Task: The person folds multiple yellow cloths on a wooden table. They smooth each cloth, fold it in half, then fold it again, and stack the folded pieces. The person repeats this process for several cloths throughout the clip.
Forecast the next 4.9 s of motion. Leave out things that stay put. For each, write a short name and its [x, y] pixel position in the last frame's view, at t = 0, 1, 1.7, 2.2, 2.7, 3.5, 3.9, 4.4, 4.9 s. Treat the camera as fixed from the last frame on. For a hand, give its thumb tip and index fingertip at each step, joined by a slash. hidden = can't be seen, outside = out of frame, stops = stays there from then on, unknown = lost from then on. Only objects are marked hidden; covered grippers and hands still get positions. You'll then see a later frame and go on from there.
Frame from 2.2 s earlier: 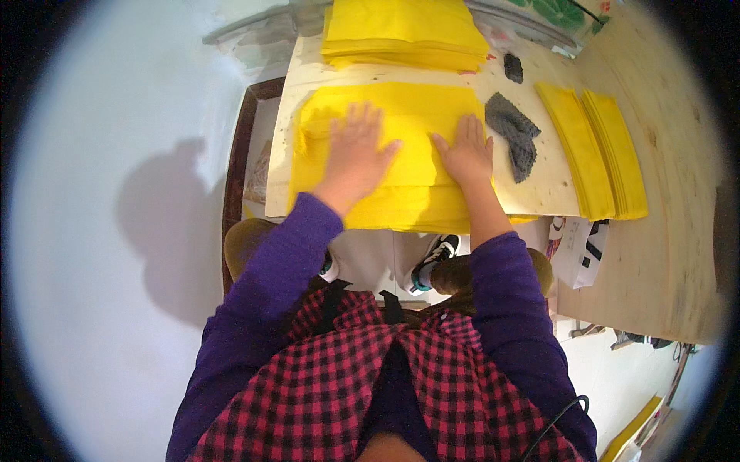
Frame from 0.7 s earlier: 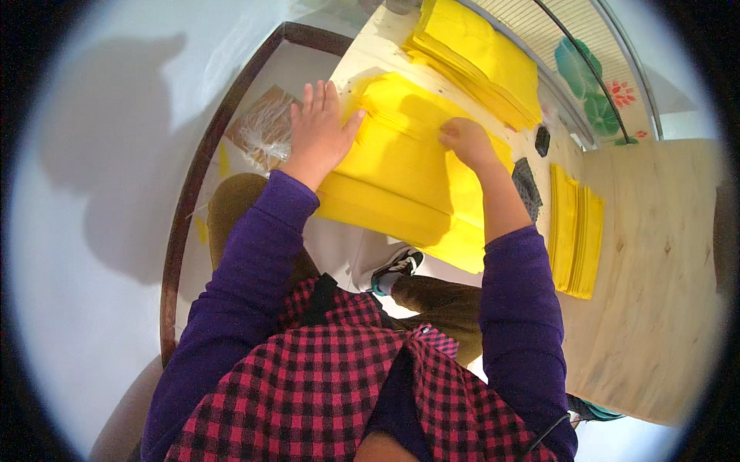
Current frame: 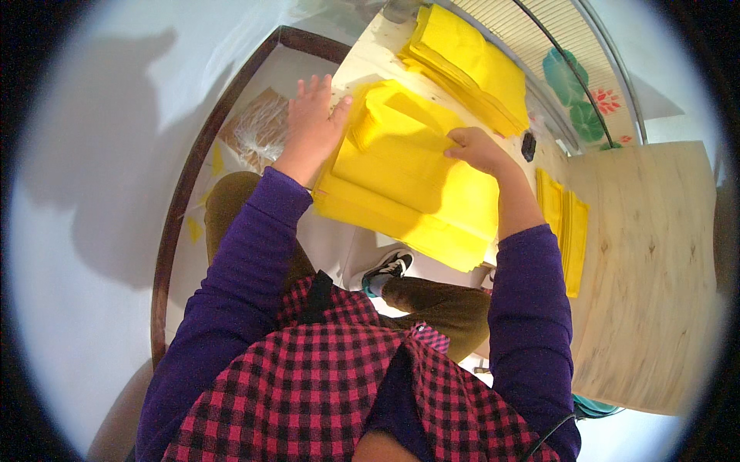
bundle of yellow cloths: [410, 152] [569, 254] [434, 248] [428, 245] [424, 243] [422, 244] [421, 245] [420, 244] [426, 250]
left hand: [347, 99]/[325, 76] [484, 274]/[507, 224] [406, 269]/[412, 259] [398, 269]/[407, 263] [395, 272]/[403, 265] [403, 281]/[408, 272] [400, 286]/[406, 275] [398, 286]/[402, 276] [403, 290]/[404, 281]
right hand: [447, 154]/[451, 142] [577, 274]/[579, 252] [463, 224]/[450, 219] [449, 263]/[428, 250] [430, 267]/[422, 252] [447, 259]/[425, 252] [436, 264]/[421, 256] [433, 264]/[422, 255] [429, 285]/[416, 276]

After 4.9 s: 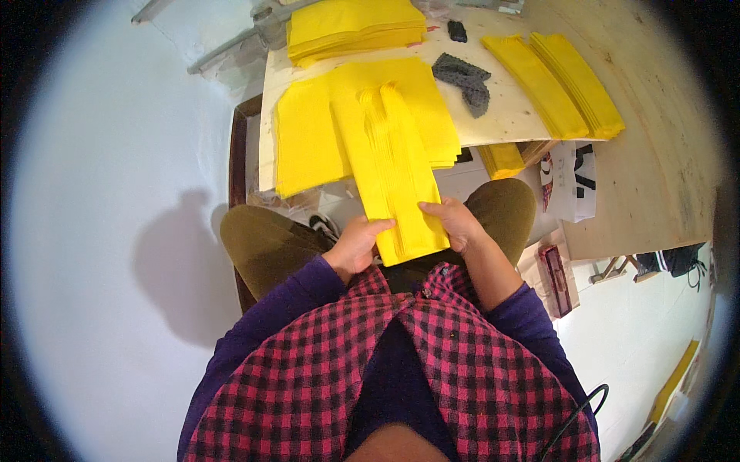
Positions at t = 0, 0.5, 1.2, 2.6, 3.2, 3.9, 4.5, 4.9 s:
bundle of yellow cloths: [390, 172] [394, 171] [395, 182] [394, 178] [389, 175] [391, 163] [476, 163] [471, 219]
left hand: [393, 218]/[401, 212] [433, 147]/[430, 126] [407, 121]/[394, 96] [389, 103]/[389, 94] [386, 102]/[368, 91] [374, 82]/[368, 80] [396, 86]/[401, 86] [418, 166]/[419, 162]
right hand: [420, 201]/[409, 201] [424, 206]/[416, 202] [431, 214]/[422, 214] [433, 221]/[423, 219] [433, 226]/[425, 223] [442, 218]/[436, 216] [565, 206]/[563, 200] [550, 235]/[548, 231]

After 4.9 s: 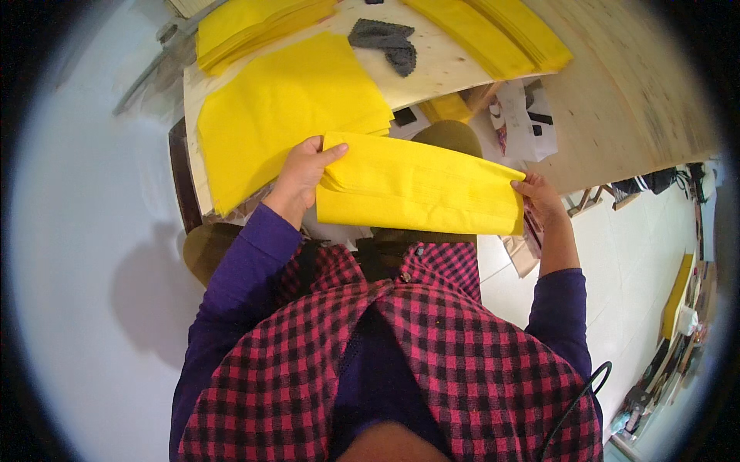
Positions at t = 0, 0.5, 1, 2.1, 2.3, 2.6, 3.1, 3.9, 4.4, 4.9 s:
bundle of yellow cloths: [421, 185] [400, 183] [398, 187] [421, 195] [424, 194] [447, 168] [484, 62] [484, 40] [471, 42] [469, 45]
left hand: [347, 144]/[349, 139] [347, 149]/[347, 142] [333, 146]/[335, 155] [331, 141]/[329, 158] [333, 137]/[335, 152] [356, 93]/[356, 108] outside outside outside outside
right hand: [513, 182]/[509, 177] [407, 132]/[407, 129] [341, 145]/[351, 141] [511, 180]/[506, 179] [508, 188]/[499, 184] [536, 185]/[528, 179] [565, 130]/[556, 121] [548, 81]/[540, 75] [532, 75]/[528, 75] [524, 76]/[530, 80]

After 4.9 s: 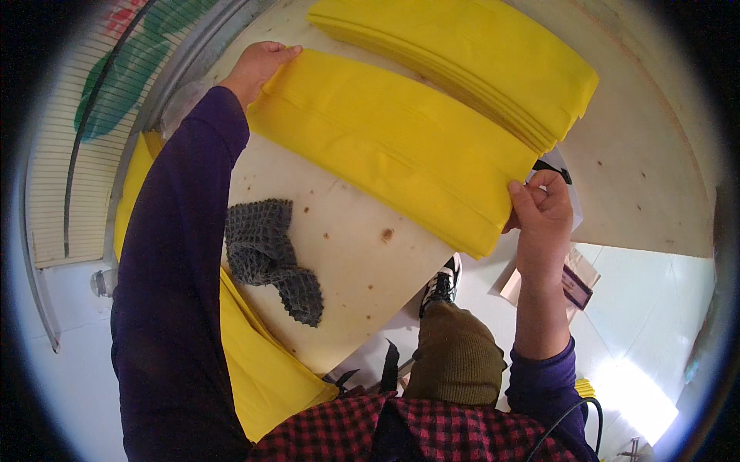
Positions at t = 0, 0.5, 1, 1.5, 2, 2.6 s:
left hand: [300, 48]/[297, 60] [299, 50]/[284, 52] [270, 52]/[259, 39] [269, 111]/[265, 108] [289, 101]/[276, 94] [256, 105]/[231, 108]
right hand: [514, 181]/[526, 180] [506, 183]/[518, 183] [507, 182]/[516, 187] [506, 181]/[516, 186] [505, 181]/[512, 186] [517, 185]/[518, 190]

